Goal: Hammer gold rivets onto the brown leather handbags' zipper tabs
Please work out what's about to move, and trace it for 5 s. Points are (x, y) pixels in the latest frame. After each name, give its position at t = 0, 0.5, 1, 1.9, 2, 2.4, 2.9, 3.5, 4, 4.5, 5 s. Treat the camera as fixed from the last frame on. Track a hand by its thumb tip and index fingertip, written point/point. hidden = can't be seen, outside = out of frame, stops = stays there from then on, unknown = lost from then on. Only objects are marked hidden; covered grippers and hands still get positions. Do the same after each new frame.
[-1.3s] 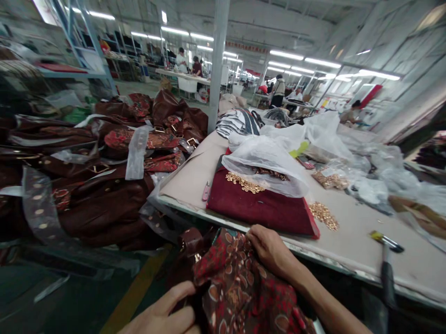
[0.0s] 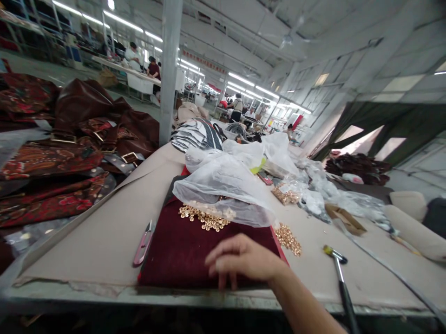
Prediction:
brown leather handbag with red patterned lining: hidden hidden hidden hidden hidden hidden outside (197, 317) (200, 322) (196, 324) (189, 321)
small hammer with yellow tip and black grip: (342, 286) (342, 286) (342, 286) (342, 286) (342, 286) (342, 286) (342, 286) (342, 286) (347, 289) (348, 294) (254, 295)
brown leather zipper pull strip: hidden hidden (220, 259) outside outside outside (239, 283) hidden hidden hidden hidden
right hand: (210, 267)/(205, 266) (220, 195)/(223, 199) (207, 310)/(208, 275) unknown

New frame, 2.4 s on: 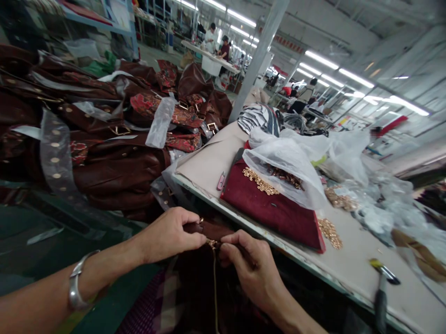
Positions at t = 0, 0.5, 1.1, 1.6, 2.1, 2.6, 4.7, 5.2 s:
brown leather handbag with red patterned lining: (213, 283) (252, 224) (254, 224) (254, 230) (249, 231) (245, 228) (227, 249) (241, 267)
small hammer with yellow tip and black grip: (381, 295) (381, 295) (381, 295) (384, 296) (385, 271) (291, 238) (374, 273) (374, 273)
brown leather zipper pull strip: (230, 247) (290, 216) hidden hidden hidden hidden (265, 260) (294, 270)
left hand: (203, 239)/(191, 244) (236, 174)/(236, 169) (265, 218)/(270, 209) (263, 218)/(270, 210) (260, 219)/(270, 211) (260, 220)/(269, 213) (189, 232)/(184, 211) (190, 264)/(194, 248)
right hand: (224, 244)/(220, 250) (290, 210)/(284, 214) (291, 211)/(286, 209) (376, 312)/(379, 311) (370, 279)/(355, 266) (303, 252)/(291, 232) (322, 240)/(318, 235) (322, 241)/(316, 237)

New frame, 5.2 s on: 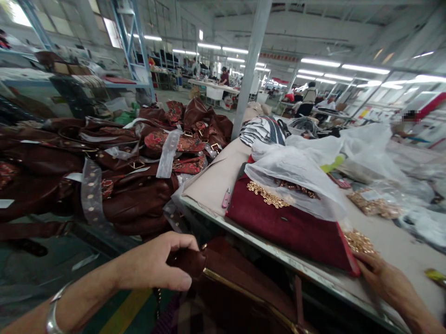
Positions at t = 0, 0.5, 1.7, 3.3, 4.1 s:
brown leather handbag with red patterned lining: (240, 292) (255, 307) (250, 308) outside (291, 331)
brown leather zipper pull strip: (299, 297) (293, 277) (299, 277) outside (361, 327)
left hand: (187, 288)/(193, 271) (221, 283)/(217, 275) (235, 288)/(229, 285) outside outside
right hand: (356, 261)/(349, 255) (356, 263)/(353, 259) (232, 281)/(229, 277) outside outside

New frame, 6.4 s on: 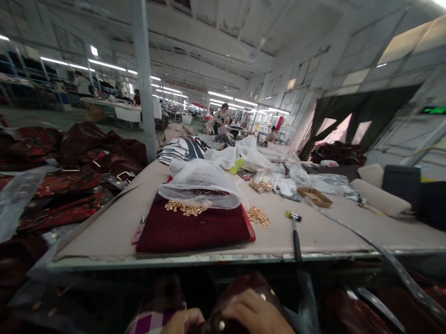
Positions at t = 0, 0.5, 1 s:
brown leather handbag with red patterned lining: (244, 302) (242, 306) (240, 310)
right hand: (225, 309)/(223, 303) (194, 218)/(194, 216) (206, 246)/(205, 248)

